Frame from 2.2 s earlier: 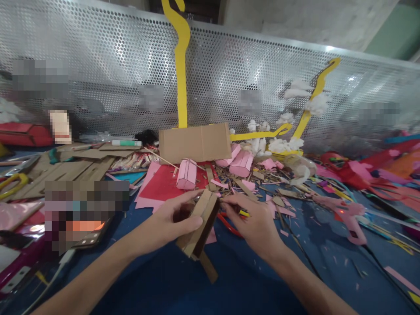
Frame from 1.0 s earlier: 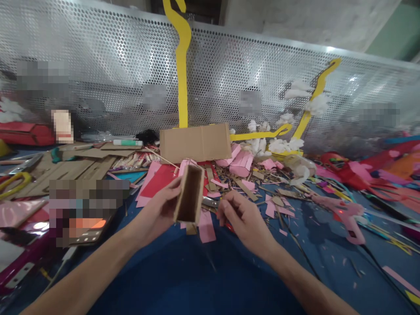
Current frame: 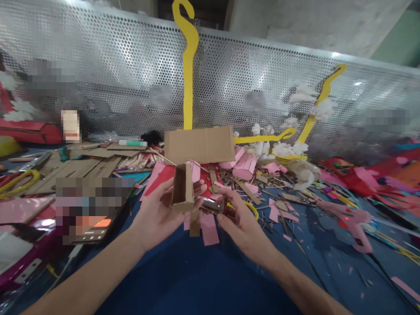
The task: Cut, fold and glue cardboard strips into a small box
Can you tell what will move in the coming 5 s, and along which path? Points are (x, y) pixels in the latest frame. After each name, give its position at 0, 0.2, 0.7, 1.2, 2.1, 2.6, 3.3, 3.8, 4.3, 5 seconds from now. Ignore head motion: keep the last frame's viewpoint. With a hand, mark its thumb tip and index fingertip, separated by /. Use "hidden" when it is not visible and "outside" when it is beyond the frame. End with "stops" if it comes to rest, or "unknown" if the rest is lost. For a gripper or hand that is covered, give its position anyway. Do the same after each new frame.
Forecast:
small cardboard box: (183, 188) (184, 192) (199, 201) (194, 195) (197, 196) (207, 204) (198, 201) (195, 196) (190, 196) (190, 193)
red and yellow handled scissors: (236, 207) (236, 207) (236, 207) (236, 207) (236, 207) (236, 207) (236, 207) (226, 209) (238, 195) (208, 208)
taped cardboard strip: (214, 204) (212, 226) (217, 230) stops
left hand: (179, 180)/(191, 176) (183, 182)/(196, 180) (194, 191)/(210, 193) (186, 185)/(204, 187) (206, 205)/(206, 193) (192, 191)/(211, 201) (190, 207)/(205, 194) (195, 193)/(198, 182) (190, 186)/(195, 182) (194, 193)/(188, 176)
right hand: (219, 213)/(216, 191) (217, 217)/(212, 199) (209, 230)/(208, 195) (210, 228)/(200, 233) (221, 209)/(214, 199) (229, 197)/(223, 194) (215, 228)/(212, 214) (237, 213)/(230, 205) (253, 205)/(246, 193) (212, 224)/(219, 217)

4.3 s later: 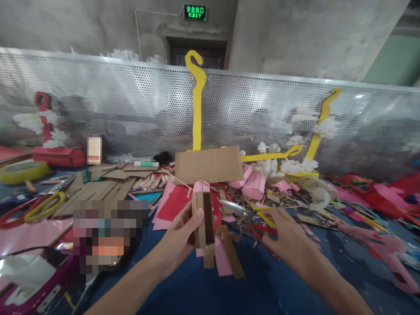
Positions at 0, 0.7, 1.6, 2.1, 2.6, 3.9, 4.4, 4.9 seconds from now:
small cardboard box: (203, 219) (203, 216) (202, 213) (203, 213) (203, 213) (203, 275) (203, 275) hidden
red and yellow handled scissors: (251, 218) (228, 235) (228, 231) (228, 232) (228, 232) (242, 236) (251, 233) (241, 206)
left hand: (204, 209)/(207, 204) (207, 216)/(200, 198) (204, 212)/(196, 197) (205, 213)/(198, 197) (205, 215)/(198, 197) (212, 275)/(221, 255) unknown
right hand: (267, 228)/(259, 214) (227, 250)/(233, 243) (226, 249)/(233, 245) (226, 249)/(233, 245) (227, 249)/(233, 246) (233, 239)/(237, 230) (238, 233)/(241, 225) (240, 223)/(241, 219)

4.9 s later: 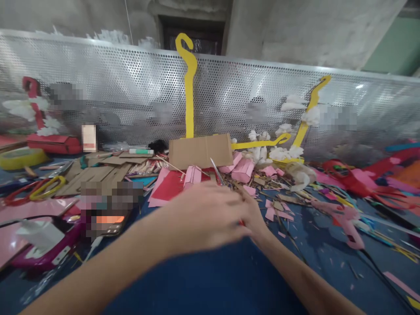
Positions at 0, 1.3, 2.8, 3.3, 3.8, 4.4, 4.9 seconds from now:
red and yellow handled scissors: (223, 182) (237, 191) (224, 210) (223, 212) (226, 214) stops
left hand: (241, 246)/(236, 237) (195, 215)/(197, 190) (192, 194)/(188, 181) (193, 196)/(188, 184) stops
right hand: (224, 199)/(227, 197) (231, 198)/(236, 194) (225, 221)/(224, 211) (222, 221)/(226, 218) (224, 225)/(236, 223) (225, 227)/(236, 223) (224, 225)/(229, 216)

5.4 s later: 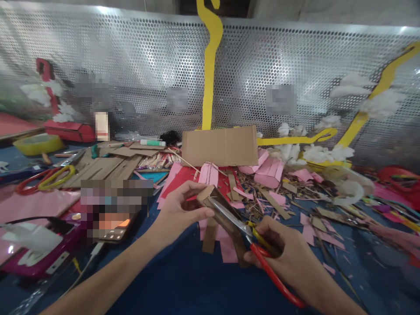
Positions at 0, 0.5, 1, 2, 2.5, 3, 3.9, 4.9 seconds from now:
small cardboard box: (220, 211) (220, 211) (220, 211) (219, 210) (218, 210) (218, 211) (216, 249) (211, 256)
red and yellow handled scissors: (252, 236) (250, 236) (250, 236) (249, 238) (251, 239) (251, 240) (273, 219) (274, 221)
left hand: (215, 211)/(208, 191) (214, 210)/(207, 190) (214, 211)/(207, 190) (214, 210)/(207, 190) (214, 208)/(207, 190) (214, 210)/(208, 190) (225, 216)/(227, 215) (236, 226)/(232, 228)
right hand: (245, 254)/(264, 248) (244, 253)/(259, 246) (243, 252)/(258, 245) (239, 258)/(259, 249) (241, 256)/(261, 251) (241, 257)/(264, 253) (250, 226)/(256, 222) (251, 224)/(261, 224)

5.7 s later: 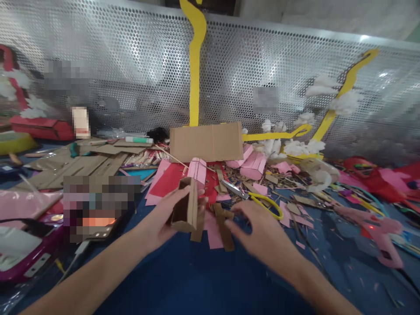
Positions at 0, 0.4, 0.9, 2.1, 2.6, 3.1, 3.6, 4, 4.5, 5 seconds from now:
small cardboard box: (186, 205) (191, 210) (200, 203) (215, 232) (217, 233) (219, 232) (225, 229) (227, 228) (219, 226) (220, 227)
taped cardboard strip: (224, 227) (229, 216) (239, 213) (229, 233) (233, 236) (233, 239) (234, 250) (232, 245) (228, 240) (232, 238)
left hand: (191, 188)/(197, 187) (193, 192)/(200, 187) (195, 191)/(200, 189) (220, 222)/(225, 202) (225, 231)/(226, 206) (226, 235)/(229, 212) (229, 248)/(231, 217) (230, 244)/(231, 213) (227, 238)/(226, 210) (228, 236)/(227, 212)
right hand: (231, 219)/(232, 215) (233, 221)/(225, 214) (241, 202)/(231, 210) (226, 222)/(234, 239) (226, 223)/(234, 239) (224, 227)/(235, 243) (223, 237)/(240, 252) (221, 236)/(240, 248) (230, 223)/(233, 231) (227, 225)/(236, 233)

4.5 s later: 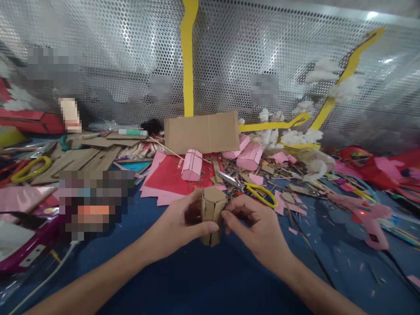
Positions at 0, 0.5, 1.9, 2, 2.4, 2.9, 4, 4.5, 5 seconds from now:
small cardboard box: (212, 215) (213, 216) (201, 200) (201, 200) (205, 203) (206, 207) (206, 208) (207, 211) (211, 219)
taped cardboard strip: (216, 227) (218, 224) (207, 198) (207, 199) (225, 201) (218, 200) (215, 209) (216, 212) (220, 222)
left hand: (219, 226)/(220, 199) (221, 224)/(221, 201) (208, 203)/(207, 188) (210, 204)/(206, 187) (214, 212)/(214, 188) (209, 202)/(214, 187) (211, 202)/(215, 191) (215, 209)/(214, 195) (218, 220)/(219, 196)
right hand: (223, 212)/(226, 219) (220, 214)/(230, 221) (218, 225)/(215, 211) (216, 226)/(216, 210) (221, 211)/(229, 218) (216, 218)/(225, 220) (219, 212)/(219, 201) (218, 214)/(220, 204) (223, 209)/(230, 220)

